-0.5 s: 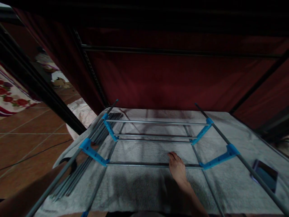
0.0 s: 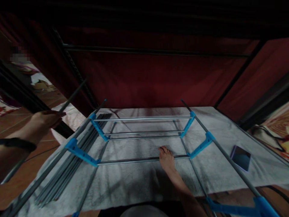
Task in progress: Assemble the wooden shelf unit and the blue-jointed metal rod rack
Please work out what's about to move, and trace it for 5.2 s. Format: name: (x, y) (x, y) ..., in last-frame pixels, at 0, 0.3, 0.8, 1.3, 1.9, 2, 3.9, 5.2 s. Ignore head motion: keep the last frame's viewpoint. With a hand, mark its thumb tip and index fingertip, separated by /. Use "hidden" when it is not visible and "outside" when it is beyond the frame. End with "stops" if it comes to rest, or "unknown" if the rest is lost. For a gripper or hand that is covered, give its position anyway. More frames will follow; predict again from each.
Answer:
grey metal rod: hidden hidden (138, 117) (137, 159) (143, 153) (145, 152) (143, 146) (142, 146)
right hand: (162, 153)/(158, 150) (162, 153)/(158, 150) (162, 153)/(158, 150) (165, 148)/(163, 146) (178, 143)/(178, 143) (180, 143)/(179, 142) (177, 143)/(177, 142) (177, 142)/(177, 141)

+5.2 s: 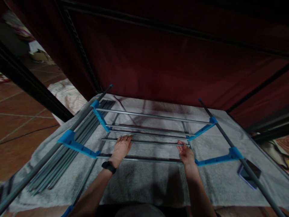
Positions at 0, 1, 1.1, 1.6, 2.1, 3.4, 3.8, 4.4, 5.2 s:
left hand: (130, 143)/(131, 139) (131, 143)/(131, 141) (131, 143)/(131, 140) (130, 143)/(131, 140) (128, 142)/(130, 138) (128, 142)/(130, 139) (128, 142)/(130, 139) (127, 140)/(128, 139) (123, 143)/(124, 141)
right hand: (184, 144)/(184, 144) (182, 144)/(183, 143) (183, 144)/(183, 144) (182, 145)/(183, 144) (183, 144)/(184, 145) (183, 143)/(184, 144) (184, 142)/(184, 144) (183, 143)/(183, 143) (189, 149)/(190, 149)

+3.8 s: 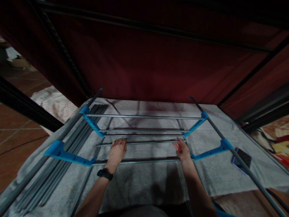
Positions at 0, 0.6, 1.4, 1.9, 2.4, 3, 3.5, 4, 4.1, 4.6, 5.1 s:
left hand: (124, 145)/(126, 143) (123, 144)/(124, 142) (119, 148)/(119, 145) (118, 147)/(119, 143) (117, 148)/(118, 144) (116, 148)/(118, 144) (117, 147)/(117, 144) (116, 146)/(116, 143) (116, 146)/(115, 142) (116, 146)/(115, 144) (113, 145)/(113, 143)
right hand: (180, 139)/(180, 141) (179, 141)/(179, 140) (184, 145)/(186, 145) (186, 144)/(186, 144) (186, 144)/(186, 145) (185, 144)/(187, 144) (186, 143)/(187, 144) (186, 140)/(187, 139) (186, 138)/(187, 138) (187, 134)/(188, 137) (185, 134)/(186, 133)

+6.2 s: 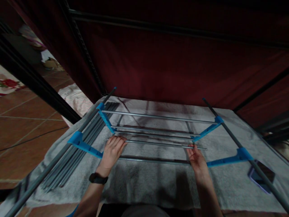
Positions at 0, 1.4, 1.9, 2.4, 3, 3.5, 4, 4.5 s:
left hand: (125, 144)/(127, 142) (129, 152)/(127, 148) (127, 152)/(129, 149) (130, 153)/(129, 148) (131, 152)/(129, 147) (130, 152)/(129, 148) (130, 151)/(130, 147) (130, 148)/(130, 145)
right hand: (195, 147)/(195, 148) (192, 143)/(192, 142) (191, 144)/(192, 146) stops

